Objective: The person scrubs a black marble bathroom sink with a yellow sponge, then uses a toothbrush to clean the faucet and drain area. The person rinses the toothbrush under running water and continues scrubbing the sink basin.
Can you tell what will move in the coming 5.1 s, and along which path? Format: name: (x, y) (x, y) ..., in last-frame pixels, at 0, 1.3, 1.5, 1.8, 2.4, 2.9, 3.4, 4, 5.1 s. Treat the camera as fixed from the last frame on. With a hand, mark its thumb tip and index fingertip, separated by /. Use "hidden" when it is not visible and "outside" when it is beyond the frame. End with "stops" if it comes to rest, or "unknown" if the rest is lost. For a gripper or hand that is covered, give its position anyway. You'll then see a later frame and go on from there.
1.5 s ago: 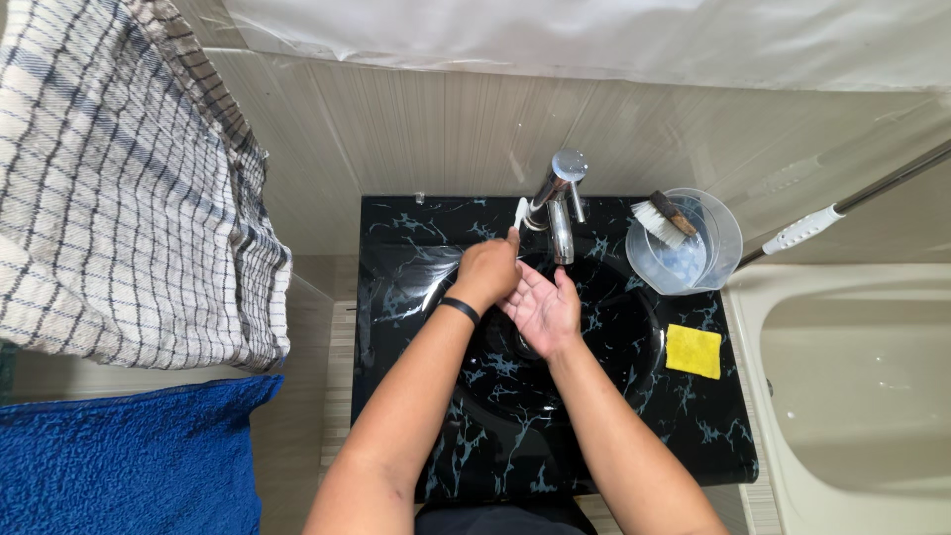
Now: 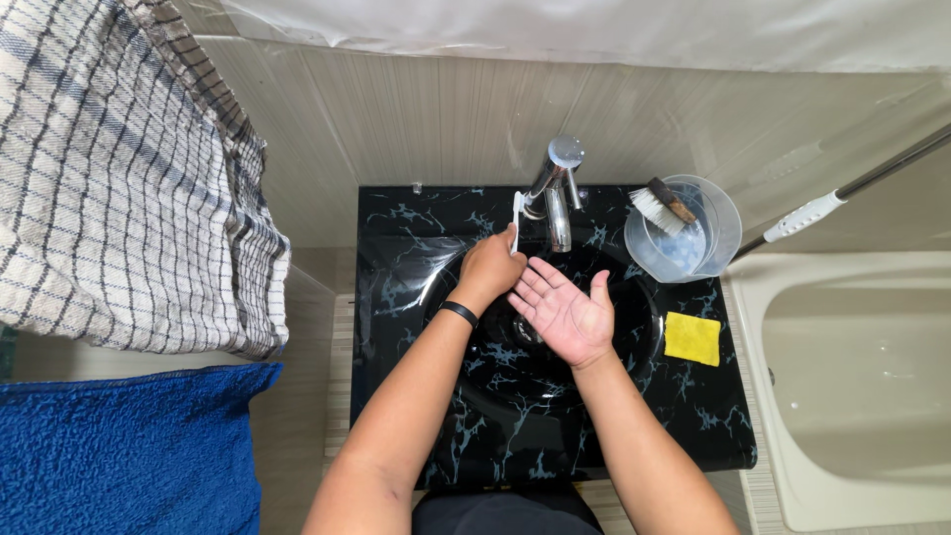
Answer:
white toothbrush: (516, 230) (517, 223) (518, 218) (519, 220) (519, 219) (522, 230) (526, 231) (531, 237) (552, 282)
left hand: (517, 257)/(510, 224) (520, 251)/(514, 219) (522, 242)/(514, 213) (521, 251)/(515, 218) (520, 249)/(514, 216) (528, 249)/(517, 229) (534, 251)/(524, 233) (541, 253)/(531, 234) (550, 271)/(553, 280)
right hand: (608, 264)/(528, 259) (614, 259)/(529, 250) (615, 253)/(531, 242) (617, 257)/(533, 246) (612, 257)/(534, 241) (532, 267)/(524, 259) (530, 265)/(526, 264) (545, 272)/(542, 273) (558, 297)/(547, 304)

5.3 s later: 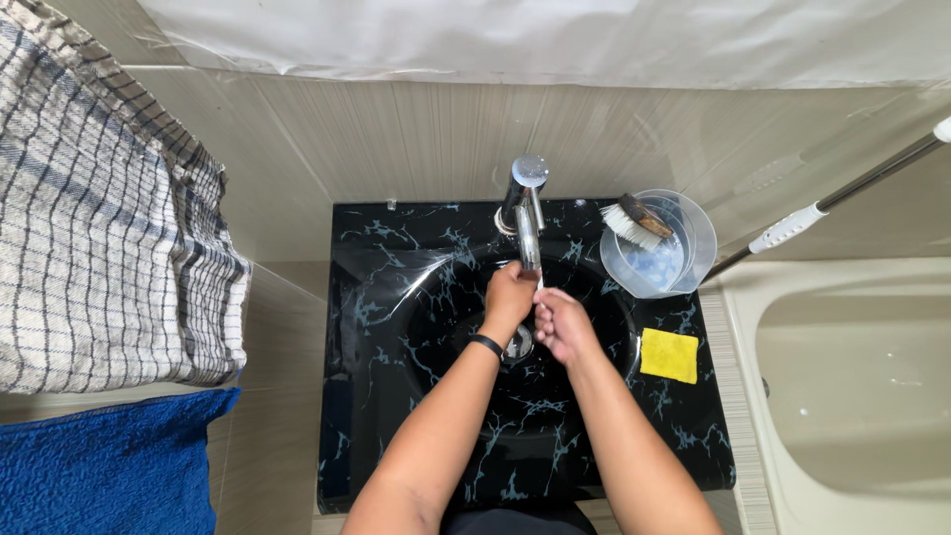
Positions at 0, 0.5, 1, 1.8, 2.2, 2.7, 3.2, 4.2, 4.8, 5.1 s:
white toothbrush: (539, 285) (542, 268) (534, 264) (500, 272) (517, 285) (554, 237) (537, 224) (540, 227) (666, 278) (676, 279)
left hand: (537, 272)/(532, 279) (539, 259)/(541, 260) (535, 259)/(535, 259) (511, 289)/(514, 287) (530, 311)/(531, 320) (545, 299)/(536, 264) (541, 294)/(521, 246) (530, 305)/(524, 253) (516, 327)/(514, 280) (544, 333)/(546, 291)
right hand: (541, 296)/(538, 300) (541, 273)/(546, 283) (531, 274)/(541, 282) (513, 301)/(513, 317) (530, 324)/(524, 336) (576, 257)/(573, 259) (562, 241)/(564, 241) (563, 255)/(556, 264) (693, 302)/(689, 303) (696, 278)/(696, 280)

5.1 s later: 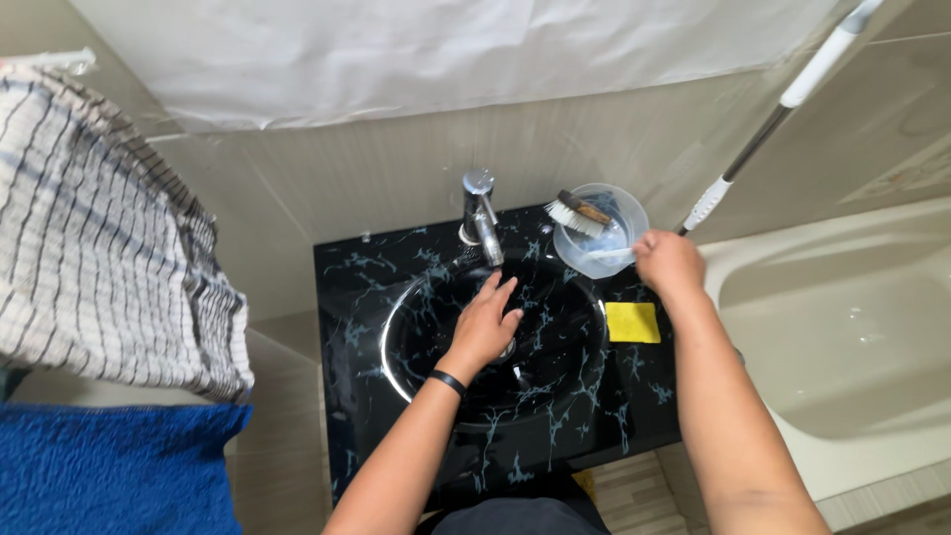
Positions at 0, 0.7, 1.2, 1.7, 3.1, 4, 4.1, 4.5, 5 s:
white toothbrush: (621, 251) (612, 286) (515, 350) (512, 348) (501, 348) (534, 342) (534, 345) (530, 340) (527, 337)
left hand: (518, 314)/(513, 278) (494, 344)/(489, 317) (485, 391)/(475, 363) (491, 380)/(481, 354) (470, 384)/(474, 382) (486, 372)/(484, 353) (485, 373)/(485, 345) stops
right hand: (636, 246)/(638, 249) (639, 293)/(642, 292) (532, 352)/(534, 355) (535, 358)/(534, 359) (520, 360)/(521, 360) (545, 351)/(547, 351) (544, 353)/(547, 350) (540, 350)/(536, 339) (547, 356)/(538, 347)

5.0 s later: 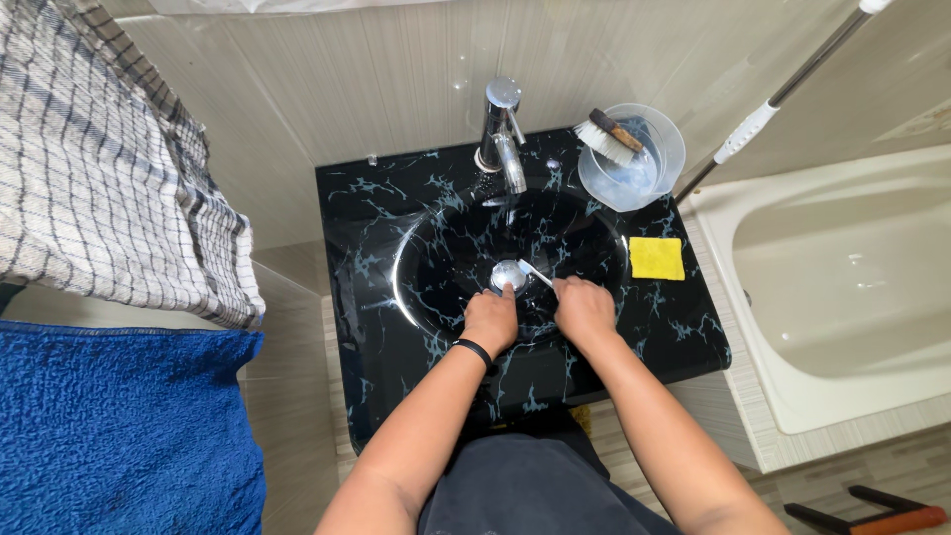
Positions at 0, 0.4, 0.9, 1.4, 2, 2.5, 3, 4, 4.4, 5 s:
white toothbrush: (547, 281) (548, 280) (546, 279) (542, 281) (538, 297) (557, 280) (529, 260) (512, 255) (533, 258) (541, 280)
right hand: (567, 302)/(558, 292) (571, 298)/(564, 295) (568, 293)/(563, 291) (558, 293)/(555, 290) (556, 320)/(554, 317) (575, 294)/(570, 289) (547, 265)/(532, 257) (535, 259)/(518, 251) (555, 261)/(534, 255) (554, 290)/(552, 288)

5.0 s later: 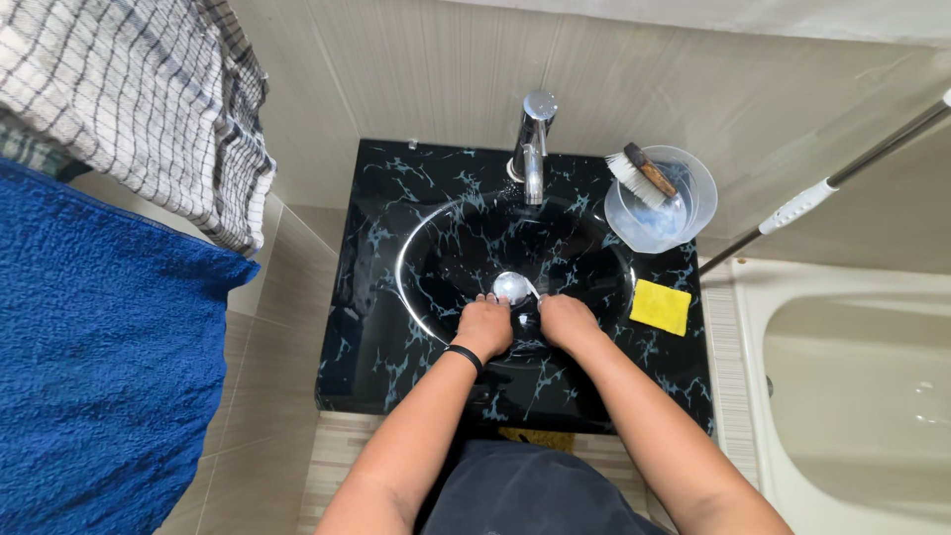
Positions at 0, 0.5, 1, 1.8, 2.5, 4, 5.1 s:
white toothbrush: (538, 297) (538, 306) (528, 316) (529, 311) (536, 307) (549, 300) (537, 266)
right hand: (547, 310)/(547, 308) (548, 323)/(548, 322) (544, 325)/(536, 320) (547, 321)/(545, 319) (555, 308)/(556, 310) (569, 303)/(566, 302) (556, 268)/(556, 270)

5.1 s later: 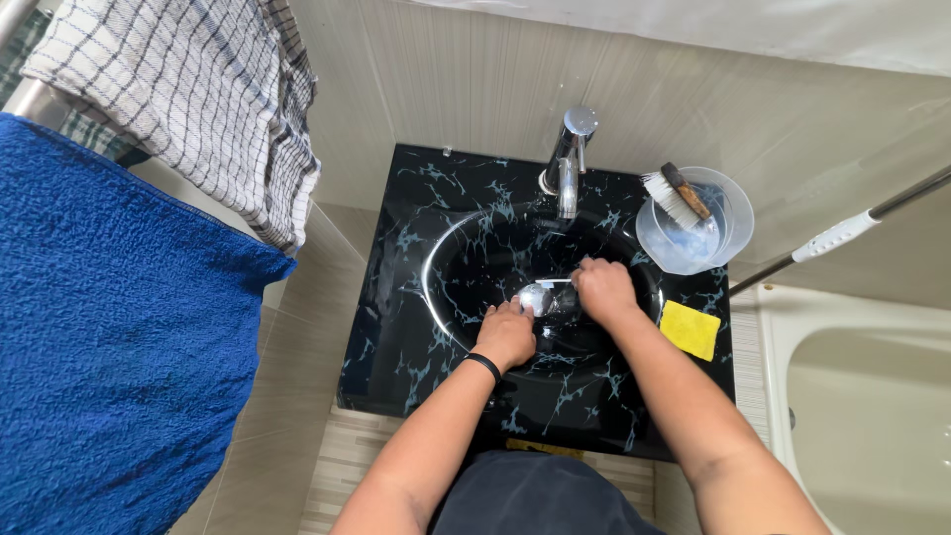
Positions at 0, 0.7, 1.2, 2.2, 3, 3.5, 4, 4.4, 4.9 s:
white toothbrush: (563, 281) (561, 289) (567, 327) (722, 253) (709, 268) (687, 284) (617, 306) (573, 324) (564, 308)
left hand: (530, 335)/(526, 307) (531, 333)/(525, 309) (531, 342)/(524, 311) (594, 314)/(597, 273) (671, 301)/(690, 248) (590, 337)/(598, 300) (533, 361)/(539, 327) (530, 347)/(534, 309) (525, 340)/(530, 309)
right hand: (583, 284)/(583, 286) (581, 295)/(577, 293) (586, 337)/(585, 335) (732, 273)/(735, 270) (729, 281)/(715, 273) (694, 334)/(696, 298) (625, 348)/(627, 313) (592, 341)/(584, 330) (577, 326)/(574, 319)

